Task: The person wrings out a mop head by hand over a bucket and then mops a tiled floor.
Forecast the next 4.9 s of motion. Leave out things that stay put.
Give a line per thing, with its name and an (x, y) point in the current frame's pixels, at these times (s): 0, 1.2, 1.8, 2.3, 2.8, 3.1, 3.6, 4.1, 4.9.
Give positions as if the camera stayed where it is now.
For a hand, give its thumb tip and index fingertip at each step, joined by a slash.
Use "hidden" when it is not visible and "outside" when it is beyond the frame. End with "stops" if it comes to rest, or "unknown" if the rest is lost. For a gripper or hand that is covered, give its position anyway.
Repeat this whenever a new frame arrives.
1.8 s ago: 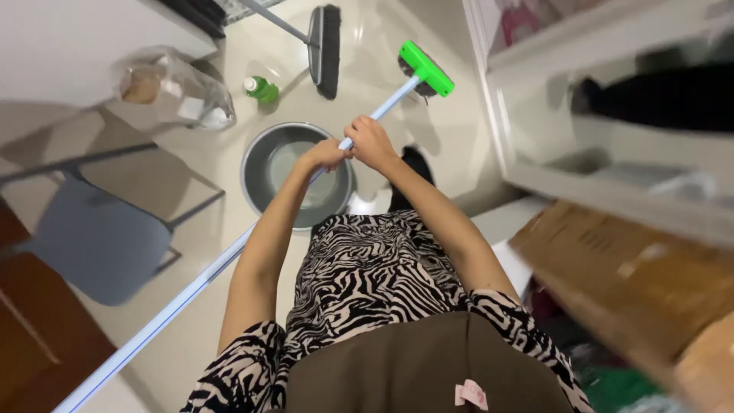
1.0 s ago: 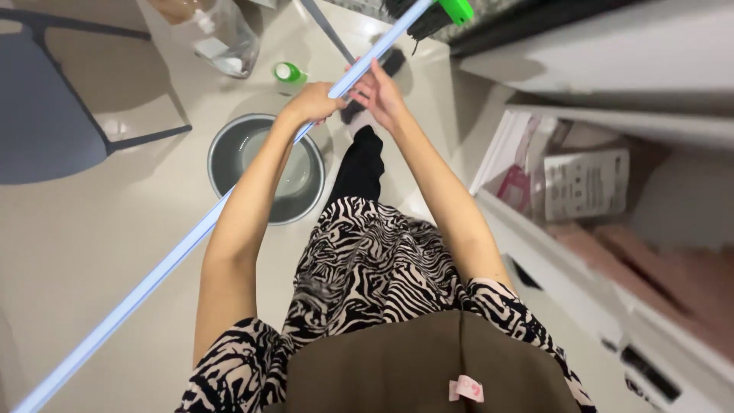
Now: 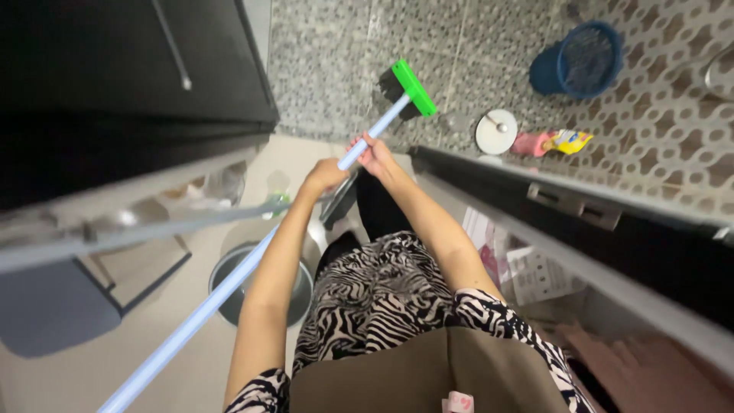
mop with light blue handle, green head and gray strings: (409, 94) outside outside (621, 19) (665, 47) (708, 44) outside outside outside
left hand: (343, 174)/(339, 180) (455, 73)/(452, 72) (470, 46)/(466, 42) (498, 39)/(498, 35) (543, 50)/(542, 45) (576, 48)/(572, 45) (597, 43)/(594, 41) (597, 35)/(597, 32) (590, 32)/(591, 29)
right hand: (365, 132)/(361, 135) (539, 49)/(509, 75) outside outside (631, 58)/(605, 64) (639, 39)/(623, 38) (715, 45)/(720, 54) outside outside

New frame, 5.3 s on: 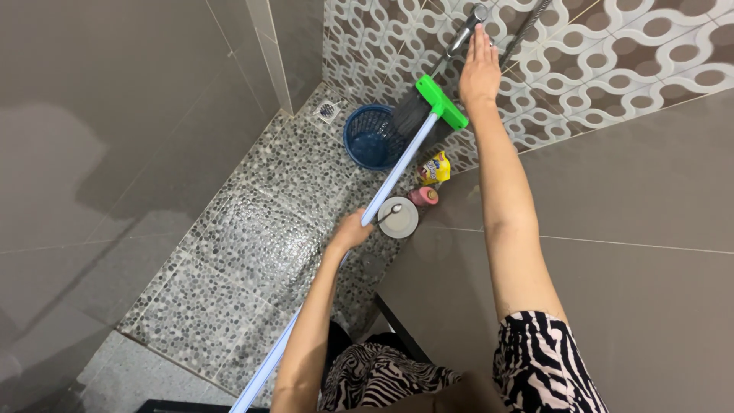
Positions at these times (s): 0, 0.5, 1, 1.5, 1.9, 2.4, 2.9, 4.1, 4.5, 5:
mop with light blue handle, green head and gray strings: (438, 109) (435, 108) (420, 93) (405, 89) (394, 83) (405, 89) (429, 107) (432, 108) (429, 111) (445, 121)
left hand: (370, 226)/(368, 214) (370, 227)/(366, 217) (361, 218)/(358, 209) (352, 216)/(350, 208) (350, 215)/(349, 208) (355, 218)/(353, 213) (366, 224)/(363, 217) (357, 205)/(351, 206) (360, 209)/(350, 209) (373, 221)/(365, 217)
right hand: (471, 65)/(477, 34) (471, 65)/(477, 34) (399, 130)/(396, 134) (388, 125)/(377, 133) (380, 121)/(371, 130) (390, 125)/(379, 134) (411, 138)/(400, 146) (419, 126)/(401, 145) (421, 130)/(401, 148) (432, 136)/(416, 157)

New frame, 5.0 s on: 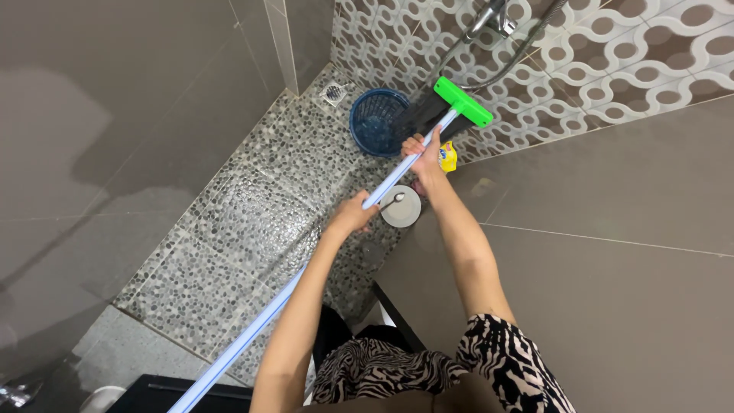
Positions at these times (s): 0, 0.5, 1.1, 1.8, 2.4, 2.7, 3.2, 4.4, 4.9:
mop with light blue handle, green head and gray strings: (459, 108) (453, 98) (429, 75) (411, 67) (430, 83) (443, 93) (459, 104) (446, 85) (438, 77)
left hand: (378, 208)/(370, 204) (374, 216)/(373, 213) (367, 210)/(366, 209) (355, 211)/(355, 202) (360, 216)/(359, 209) (364, 219)/(360, 210) (369, 217)/(368, 209) (367, 212)/(366, 201) (365, 210)/(362, 200)
right hand: (443, 124)/(424, 145) (435, 118)/(420, 141) (416, 101)/(403, 127) (396, 96)/(387, 123) (410, 108)/(401, 133) (420, 115)/(412, 139) (434, 123)/(426, 146) (421, 108)/(417, 132) (414, 102)/(410, 127)

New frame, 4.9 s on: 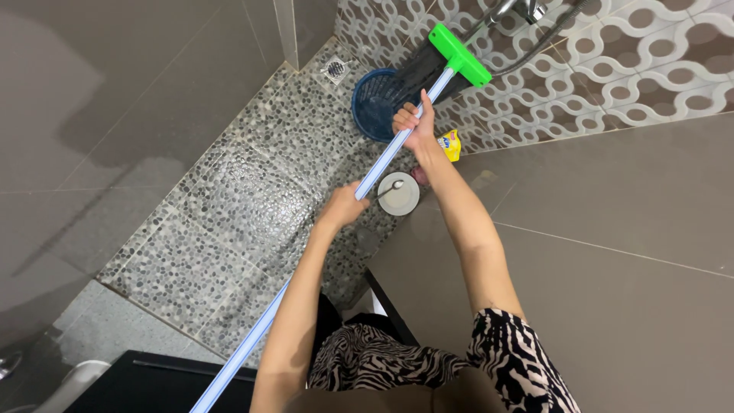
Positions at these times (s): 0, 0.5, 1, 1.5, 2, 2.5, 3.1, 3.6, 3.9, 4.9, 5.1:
mop with light blue handle, green head and gray strings: (455, 63) (441, 55) (430, 50) (424, 46) (426, 47) (450, 65) (456, 85) (440, 77) (430, 82) (348, 168) (325, 189)
left hand: (367, 202)/(363, 190) (361, 200)/(358, 187) (354, 200)/(351, 189) (353, 201)/(350, 189) (353, 201)/(350, 190) (360, 205)/(358, 195) (377, 213)/(374, 205) (372, 203)/(367, 194) (365, 207)/(360, 196) (245, 236)/(242, 236) (220, 217)/(220, 226)
right hand: (425, 88)/(420, 115) (415, 83)/(409, 109) (404, 81)/(399, 107) (401, 80)/(395, 106) (402, 80)/(396, 106) (418, 93)/(415, 118) (486, 73)/(513, 62) outside/(522, 7) (493, 21)/(514, 1) (317, 174)/(316, 174) (300, 187)/(301, 186)

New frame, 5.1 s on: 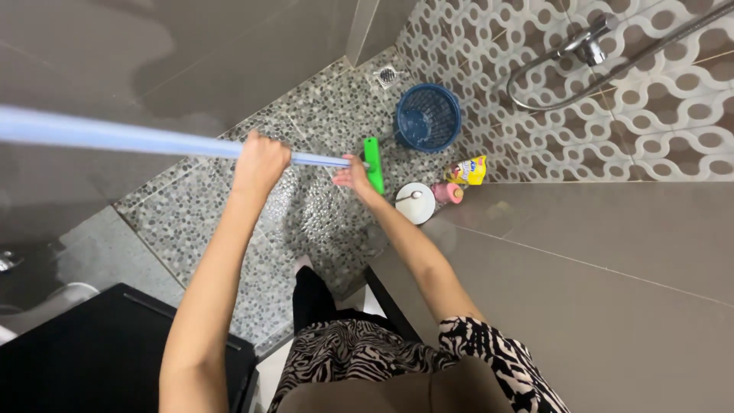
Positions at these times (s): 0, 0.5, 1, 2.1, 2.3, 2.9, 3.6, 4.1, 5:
mop with light blue handle, green head and gray strings: (369, 164) (333, 197) (303, 210) (330, 166) (322, 156) (324, 142) (335, 124) (318, 126) (325, 121)
left hand: (281, 156)/(278, 164) (284, 176)/(301, 153) (320, 180)/(311, 173) (337, 154)/(330, 149) (324, 139)/(317, 136) (315, 127)/(309, 114) (274, 166)/(271, 124) (310, 175)/(287, 148) (308, 187)/(273, 153)
right hand: (341, 161)/(342, 161) (316, 169)/(329, 166) (292, 154)/(309, 154) (306, 167)/(334, 147) (311, 151)/(337, 137) (317, 138)/(325, 122) (322, 140)/(315, 132) (310, 141)/(306, 136) (299, 145)/(303, 134)

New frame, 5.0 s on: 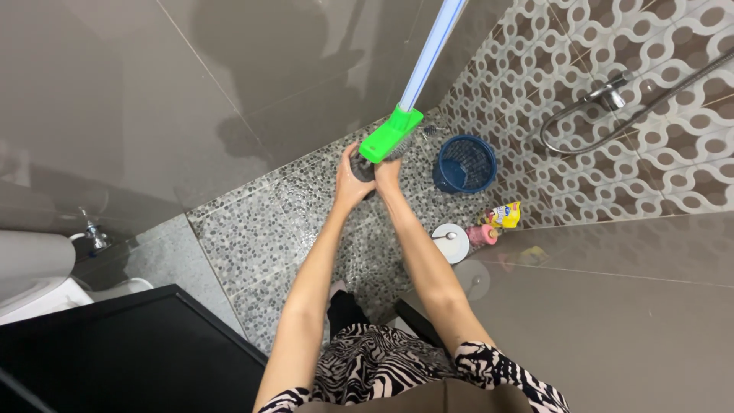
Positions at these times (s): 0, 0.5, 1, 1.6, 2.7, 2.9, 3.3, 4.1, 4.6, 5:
mop with light blue handle, green head and gray strings: (398, 126) (400, 125) (406, 125) (418, 118) (414, 95) (423, 104) (431, 116) (405, 141) (339, 213) (277, 298)
left hand: (379, 175)/(356, 145) (383, 172)/(369, 146) (382, 164)/(372, 154) (397, 168)/(381, 145) (395, 146)/(381, 133) (402, 150)/(390, 135) (406, 158)/(395, 138) (388, 181)/(377, 167) (318, 254)/(306, 234) (287, 343)/(262, 330)
right hand: (373, 146)/(377, 138) (379, 144)/(377, 141) (384, 147)/(385, 144) (370, 187)/(373, 172) (404, 173)/(379, 160) (407, 171)/(386, 159) (410, 156)/(396, 142) (490, 43)/(457, 30) (394, 86)/(391, 104) (331, 196)/(334, 212)

